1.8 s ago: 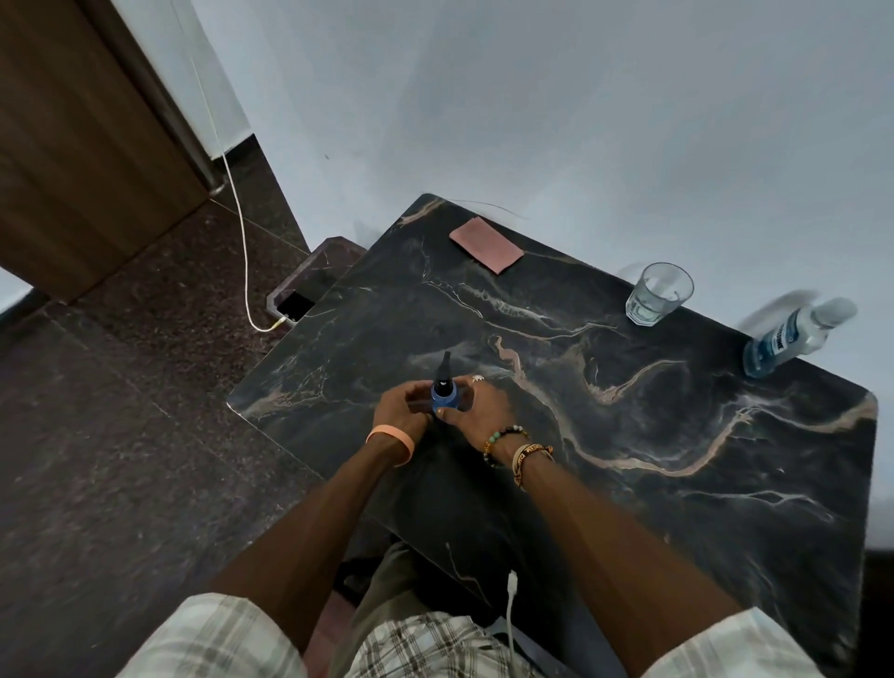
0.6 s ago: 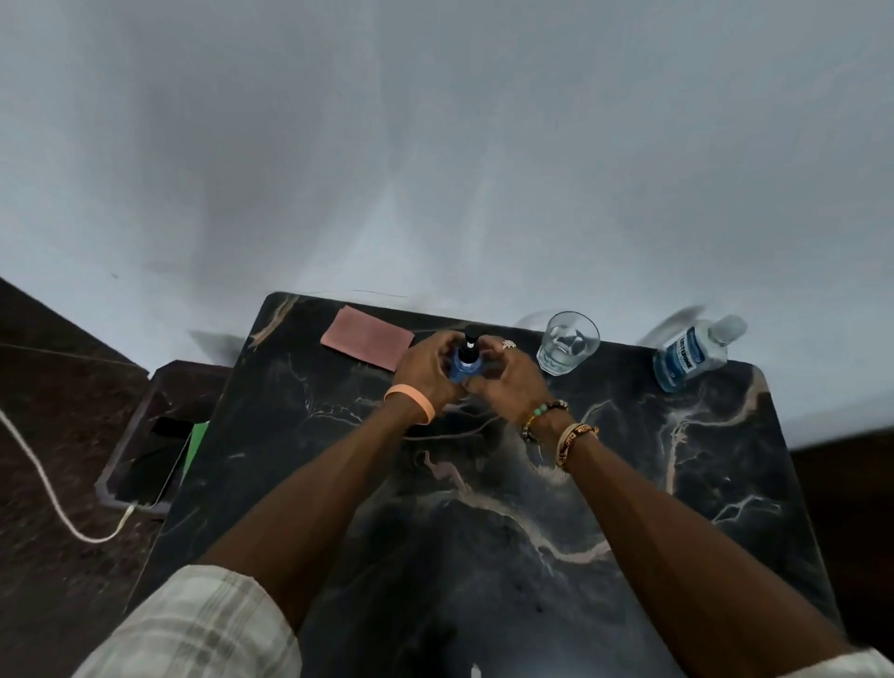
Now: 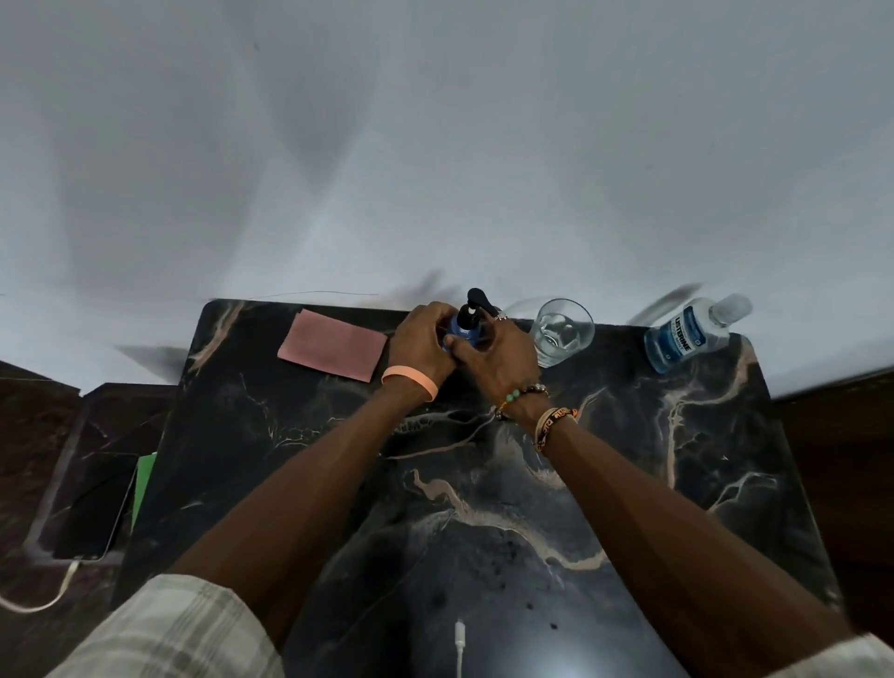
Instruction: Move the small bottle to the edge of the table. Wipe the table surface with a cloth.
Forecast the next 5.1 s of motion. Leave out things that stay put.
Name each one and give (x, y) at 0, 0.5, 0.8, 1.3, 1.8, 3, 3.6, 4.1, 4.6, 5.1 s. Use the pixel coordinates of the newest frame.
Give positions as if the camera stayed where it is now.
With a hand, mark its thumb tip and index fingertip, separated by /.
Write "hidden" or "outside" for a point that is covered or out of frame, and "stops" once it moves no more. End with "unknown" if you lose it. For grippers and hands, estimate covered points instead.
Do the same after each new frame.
pink folded cloth: (332, 345) (332, 345) (332, 345) (332, 345) (332, 345) (332, 345) (336, 343) (342, 379) (456, 452) (670, 498)
left hand: (459, 344)/(453, 321) (457, 335)/(458, 309) (456, 335)/(457, 312) (453, 335)/(454, 311) (449, 335)/(455, 312) (391, 359)/(389, 326) (313, 365)/(295, 346) (335, 376)/(323, 355) (461, 462)/(453, 426) (657, 516)/(661, 514)
right hand: (446, 335)/(465, 328) (453, 329)/(471, 317) (454, 331)/(472, 319) (451, 331)/(471, 317) (451, 333)/(471, 315) (438, 353)/(456, 355) (326, 388)/(334, 359) (337, 402)/(345, 364) (470, 477)/(469, 459) (719, 551)/(695, 506)

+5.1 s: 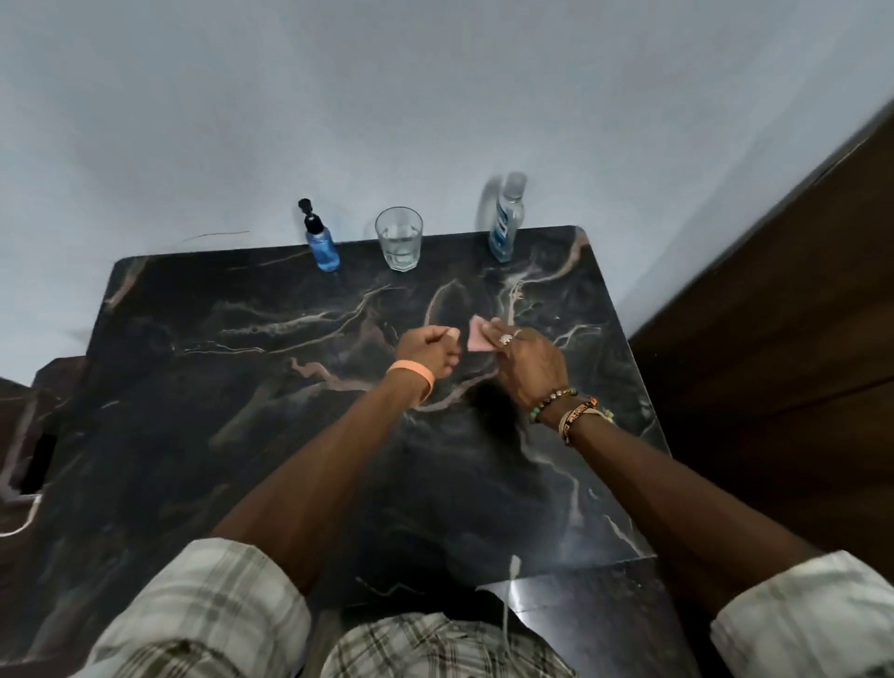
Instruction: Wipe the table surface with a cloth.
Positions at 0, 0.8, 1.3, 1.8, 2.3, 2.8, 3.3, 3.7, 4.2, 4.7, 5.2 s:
pink folded cloth: (483, 335) (485, 387) (540, 317) (536, 329) (532, 348) (457, 420) (438, 361) (490, 403) (516, 298) (541, 501) (397, 465)
left hand: (455, 338)/(459, 337) (456, 480)/(437, 411) (454, 476)/(438, 411) (455, 476)/(440, 412) (457, 475)/(441, 412) (452, 477)/(417, 431) (432, 509)/(378, 446) (469, 492)/(435, 394) (475, 491)/(437, 392) (475, 496)/(439, 397) (367, 534)/(367, 493)
right hand: (504, 355)/(484, 326) (491, 413)/(477, 389) (541, 332)/(538, 316) (537, 353)/(528, 328) (528, 373)/(518, 344) (462, 454)/(441, 430) (434, 381)/(418, 367) (501, 413)/(475, 408) (527, 309)/(505, 295) (550, 524)/(520, 500) (403, 492)/(384, 486)

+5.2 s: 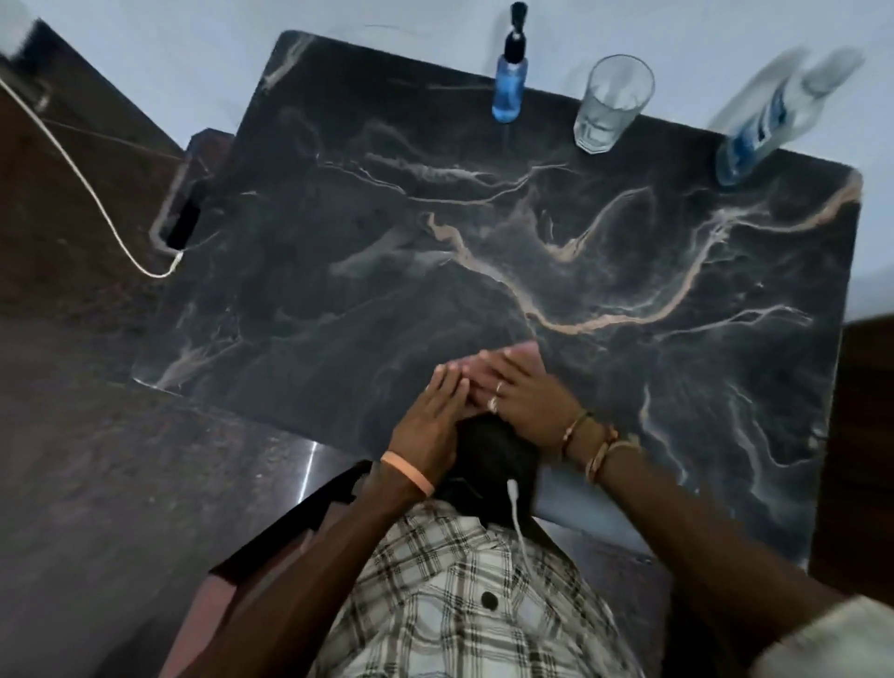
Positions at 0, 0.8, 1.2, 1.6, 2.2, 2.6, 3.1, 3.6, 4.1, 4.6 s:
pink folded cloth: (499, 370) (370, 326) (380, 327) (528, 256) (614, 201) (517, 225) (561, 300) (449, 201) (385, 296) (327, 289)
left hand: (448, 422)/(461, 385) (342, 383)/(337, 360) (348, 365)/(349, 335) (423, 346)/(427, 307) (492, 357)/(474, 279) (490, 360)/(471, 280) (494, 358)/(474, 279) (463, 307)/(450, 279) (342, 246)/(342, 228) (262, 261)/(254, 246)
right hand: (498, 401)/(478, 385) (378, 350)/(366, 327) (402, 368)/(384, 349) (531, 282)/(521, 254) (592, 209)/(593, 186) (509, 242)/(480, 225) (546, 332)/(532, 307) (433, 229)/(416, 196) (345, 329)/(334, 322) (290, 317)/(273, 309)

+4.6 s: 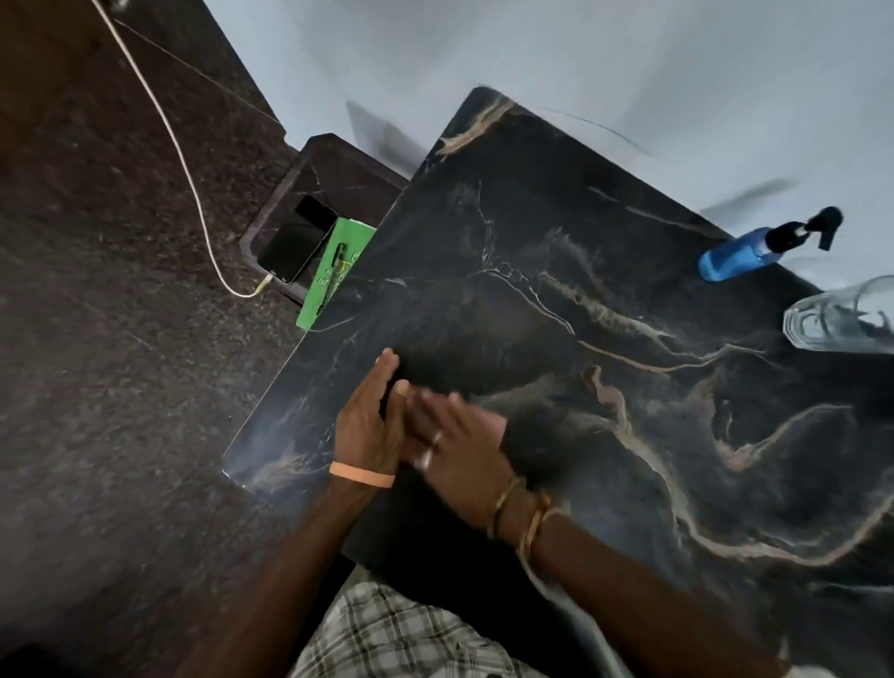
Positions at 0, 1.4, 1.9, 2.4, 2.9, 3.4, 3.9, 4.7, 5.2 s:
pink folded cloth: (461, 424) (455, 224) (439, 218) (434, 403) (656, 491) (621, 580) (671, 541) (434, 438) (552, 459)
left hand: (403, 385)/(394, 357) (371, 414)/(344, 381) (328, 398)/(326, 375) (374, 492)/(372, 465) (631, 557)/(646, 509) (559, 603)/(578, 575) (616, 564)/(639, 517) (423, 509)/(410, 496) (529, 491)/(526, 451)
right hand: (416, 452)/(394, 428) (454, 261)/(435, 215) (422, 239)/(425, 242) (424, 433)/(394, 397) (664, 541)/(652, 504) (593, 623)/(567, 589) (633, 574)/(631, 529) (450, 484)/(423, 475) (555, 508)/(530, 479)

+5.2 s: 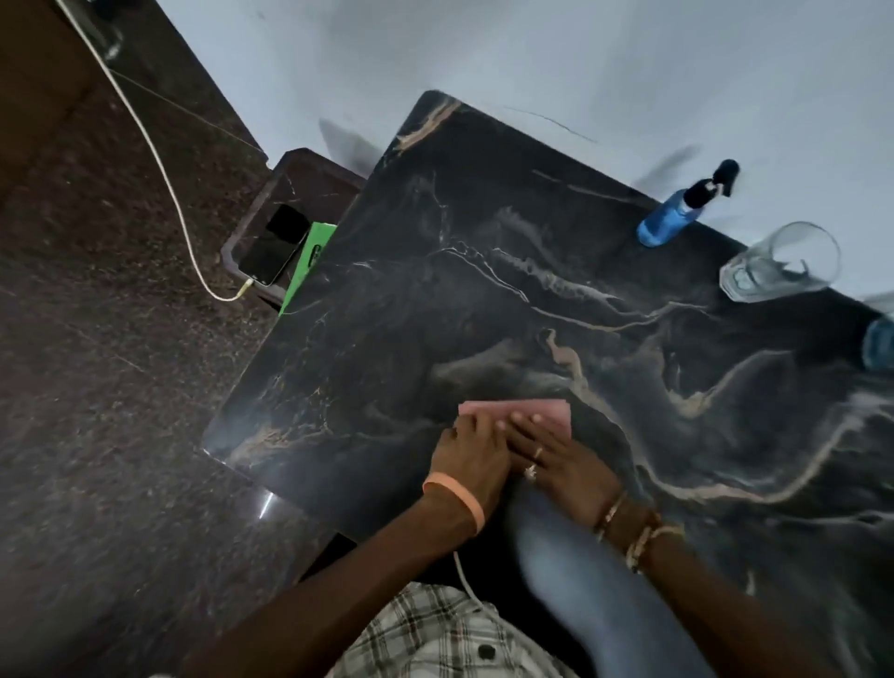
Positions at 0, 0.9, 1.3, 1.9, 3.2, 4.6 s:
pink folded cloth: (515, 418) (702, 593) (584, 523) (381, 346) (764, 618) outside
left hand: (495, 447)/(492, 413) (662, 635)/(669, 580) (544, 606)/(544, 576) (361, 373)/(365, 357) (718, 581)/(753, 574) (875, 663)/(893, 630)
right hand: (522, 466)/(497, 439) (678, 632)/(674, 606) (589, 582)/(568, 537) (381, 380)/(368, 365) (799, 614)/(779, 582) outside

